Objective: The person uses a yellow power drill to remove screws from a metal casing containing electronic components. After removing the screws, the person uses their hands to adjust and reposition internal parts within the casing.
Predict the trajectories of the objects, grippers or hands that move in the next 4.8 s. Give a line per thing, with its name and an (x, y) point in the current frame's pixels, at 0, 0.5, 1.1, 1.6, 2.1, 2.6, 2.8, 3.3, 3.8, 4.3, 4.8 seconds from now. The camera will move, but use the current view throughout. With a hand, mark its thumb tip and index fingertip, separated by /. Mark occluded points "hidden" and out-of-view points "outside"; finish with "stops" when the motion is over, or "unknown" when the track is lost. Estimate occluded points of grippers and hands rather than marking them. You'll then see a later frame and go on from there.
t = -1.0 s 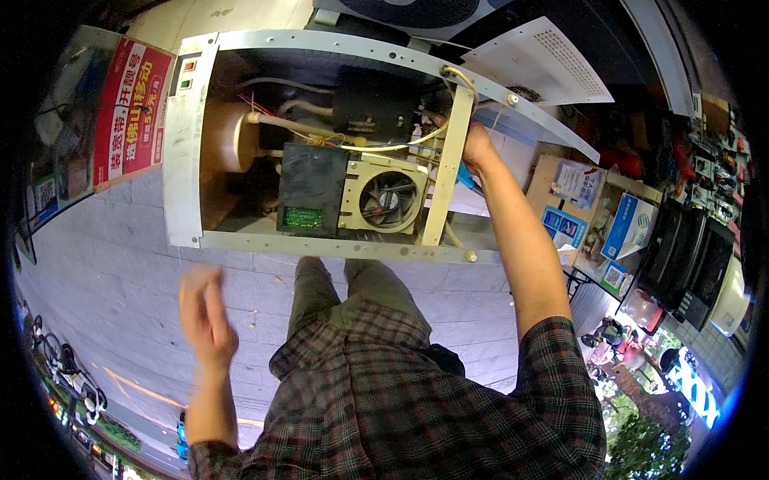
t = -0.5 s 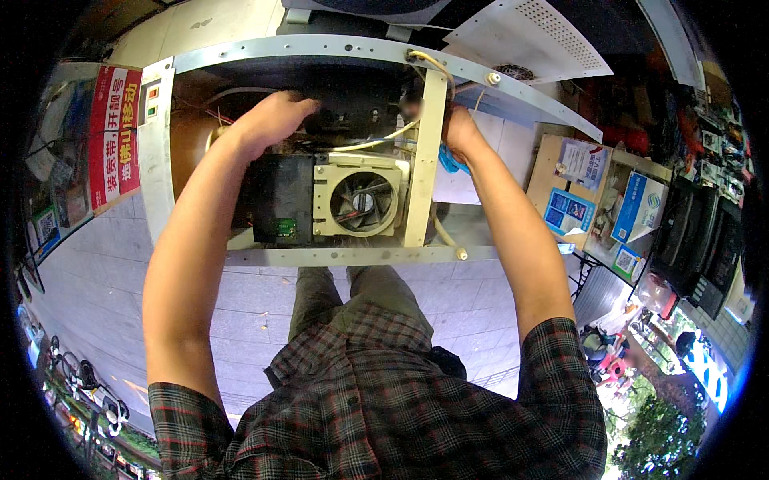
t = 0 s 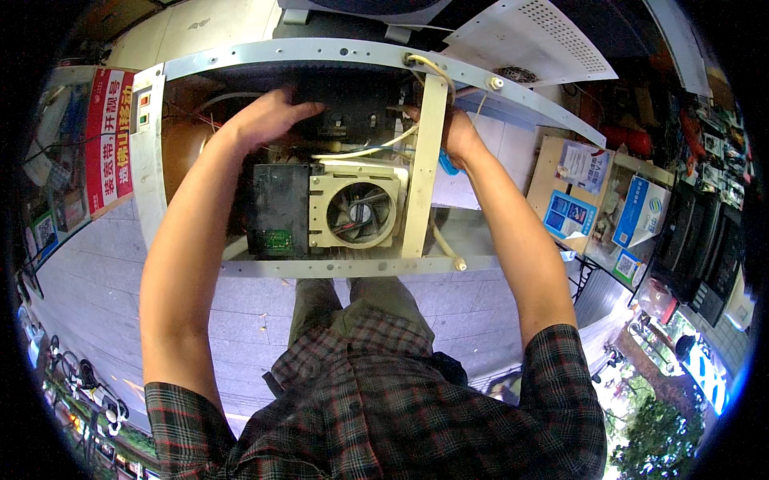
left hand: (321, 108)/(304, 96) (316, 110)/(301, 91) (316, 110)/(301, 92) (320, 110)/(305, 88) (317, 110)/(304, 90) (318, 134)/(329, 75) (324, 136)/(337, 76) (323, 130)/(335, 77) (334, 133)/(344, 74) (331, 133)/(341, 78) (328, 135)/(335, 85)
right hand: (417, 115)/(416, 111) (412, 109)/(411, 106) (422, 116)/(417, 118) (419, 117)/(422, 122) (414, 113)/(416, 122) (415, 112)/(408, 114) (412, 111)/(409, 112) (414, 112)/(407, 113) (414, 113)/(407, 115) (407, 112)/(399, 114) (412, 114)/(406, 115)

